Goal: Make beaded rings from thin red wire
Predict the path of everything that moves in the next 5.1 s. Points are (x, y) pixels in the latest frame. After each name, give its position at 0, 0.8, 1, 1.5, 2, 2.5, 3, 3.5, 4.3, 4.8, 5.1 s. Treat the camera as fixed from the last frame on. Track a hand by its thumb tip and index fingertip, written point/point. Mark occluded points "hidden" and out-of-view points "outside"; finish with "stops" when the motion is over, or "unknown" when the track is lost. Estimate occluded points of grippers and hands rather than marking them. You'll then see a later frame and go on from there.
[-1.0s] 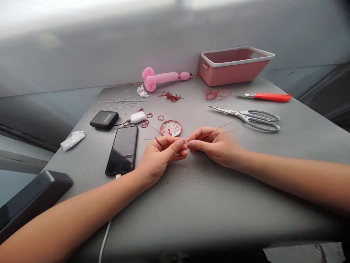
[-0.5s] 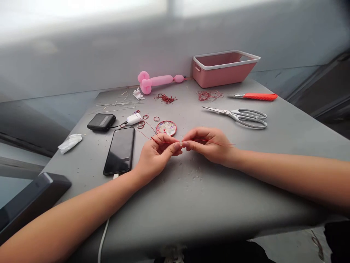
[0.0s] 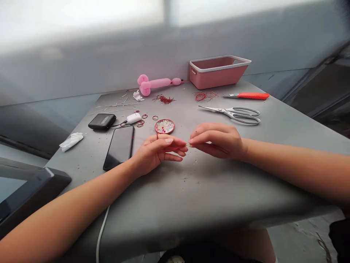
thin red wire with beads: (188, 145) (179, 140) (179, 140) (184, 145) (178, 143) (181, 141) (184, 145) (177, 139) (180, 143) (181, 145) (185, 150)
left hand: (177, 140)/(185, 144) (185, 143)/(178, 143) (185, 144)/(180, 140) (187, 148)/(187, 144) (181, 139)/(176, 137) (184, 143)/(182, 141) (186, 146)/(185, 142) (181, 142)/(176, 136) (184, 147)/(182, 139) (187, 151)/(187, 145) (190, 155)/(189, 151)
right hand: (195, 145)/(192, 148) (207, 111)/(202, 111) (198, 129)/(196, 127) (196, 134)/(196, 138) (184, 168)/(188, 159) (196, 127)/(193, 125) (196, 137)/(196, 138) (200, 123)/(202, 124) (202, 120)/(203, 123) (204, 119)/(203, 126) (214, 135)/(212, 138)

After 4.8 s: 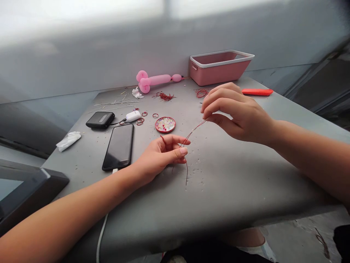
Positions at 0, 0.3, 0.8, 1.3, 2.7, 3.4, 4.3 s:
left hand: (190, 150)/(189, 144) (193, 155)/(192, 150) (192, 150)/(184, 148) (191, 149)/(181, 147) (184, 139)/(179, 139) (189, 148)/(185, 146) (189, 145)/(179, 146)
right hand: (208, 116)/(207, 123) (218, 132)/(216, 136) (206, 122)/(208, 128) (205, 124)/(203, 130) (191, 149)/(191, 141) (191, 147)/(191, 150) (198, 121)/(202, 123)

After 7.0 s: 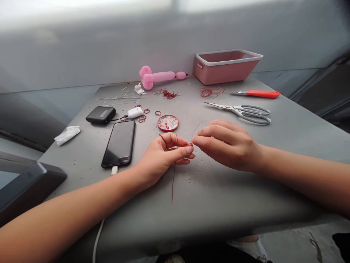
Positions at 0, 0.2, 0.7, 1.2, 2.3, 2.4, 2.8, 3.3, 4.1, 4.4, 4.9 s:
left hand: (196, 149)/(185, 147) (196, 149)/(187, 144) (193, 147)/(182, 142) (195, 148)/(184, 142) (199, 151)/(187, 148) (196, 148)/(186, 146) (189, 140)/(179, 140) (190, 141)/(180, 141) (197, 145)/(183, 147) (201, 150)/(186, 149) (197, 145)/(184, 147)
right hand: (201, 143)/(194, 147) (201, 142)/(194, 147) (202, 143)/(193, 145) (203, 143)/(194, 146) (191, 144)/(196, 154) (192, 143)/(193, 152) (203, 141)/(193, 143) (197, 144)/(195, 144) (192, 140)/(198, 153) (191, 145)/(198, 157) (200, 147)/(198, 147)

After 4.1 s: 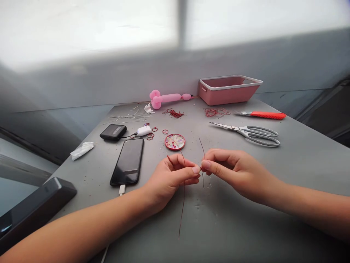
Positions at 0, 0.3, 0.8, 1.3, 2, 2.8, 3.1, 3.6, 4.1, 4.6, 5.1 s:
thin red wire with beads: (200, 169) (200, 170) (202, 170) (205, 174) (204, 173) (202, 170) (194, 160) (201, 170) (197, 164) (191, 158) (198, 166)
left hand: (206, 170)/(191, 169) (210, 176)/(194, 172) (205, 170)/(193, 170) (212, 181)/(195, 178) (208, 178)/(194, 176) (207, 175)/(194, 174) (198, 162)/(187, 163) (204, 175)/(194, 174) (201, 166)/(190, 167) (195, 162)/(187, 163) (203, 170)/(191, 170)
right hand: (200, 163)/(206, 176) (199, 168)/(207, 181) (208, 171)/(206, 171) (204, 169)/(216, 185) (210, 172)/(210, 180) (207, 168)/(213, 178) (210, 161)/(215, 174) (204, 166)/(210, 179) (205, 166)/(203, 163) (206, 165)/(213, 170) (214, 162)/(203, 168)

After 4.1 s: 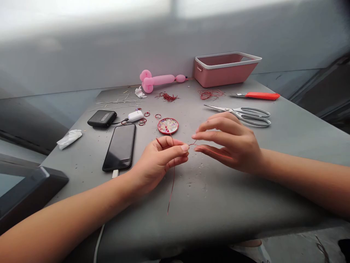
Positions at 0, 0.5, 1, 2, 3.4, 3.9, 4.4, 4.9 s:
thin red wire with beads: (188, 145) (182, 140) (189, 147) (189, 148) (186, 141) (191, 148) (191, 148) (183, 137)
left hand: (191, 146)/(181, 148) (186, 143)/(178, 144) (194, 150)/(182, 151) (194, 150)/(182, 150) (186, 142)/(177, 135) (194, 148)/(183, 151) (195, 144)/(187, 148) (185, 138)/(181, 137)
right hand: (196, 147)/(194, 144) (196, 144)/(204, 150) (205, 142)/(194, 148) (198, 144)/(202, 143) (193, 142)/(199, 146) (192, 149)/(188, 148) (208, 153)/(202, 163) (205, 145)/(195, 144)

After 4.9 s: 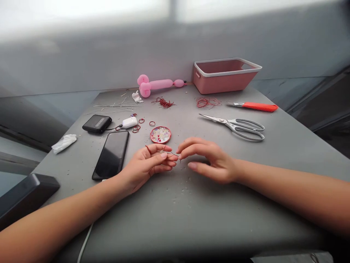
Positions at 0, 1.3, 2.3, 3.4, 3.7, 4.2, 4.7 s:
thin red wire with beads: (171, 153) (168, 153) (174, 169) (179, 161) (175, 166) (177, 158) (177, 164)
left hand: (172, 154)/(170, 150) (170, 150)/(174, 155) (170, 169)/(172, 176) (179, 159)/(181, 165) (174, 162)/(176, 170) (175, 164)/(178, 167) (177, 166)/(175, 172)
right hand: (191, 163)/(181, 162) (177, 153)/(174, 154) (188, 169)/(177, 159) (182, 154)/(185, 153) (180, 167)/(181, 171) (180, 159)/(184, 166) (183, 162)/(185, 170)

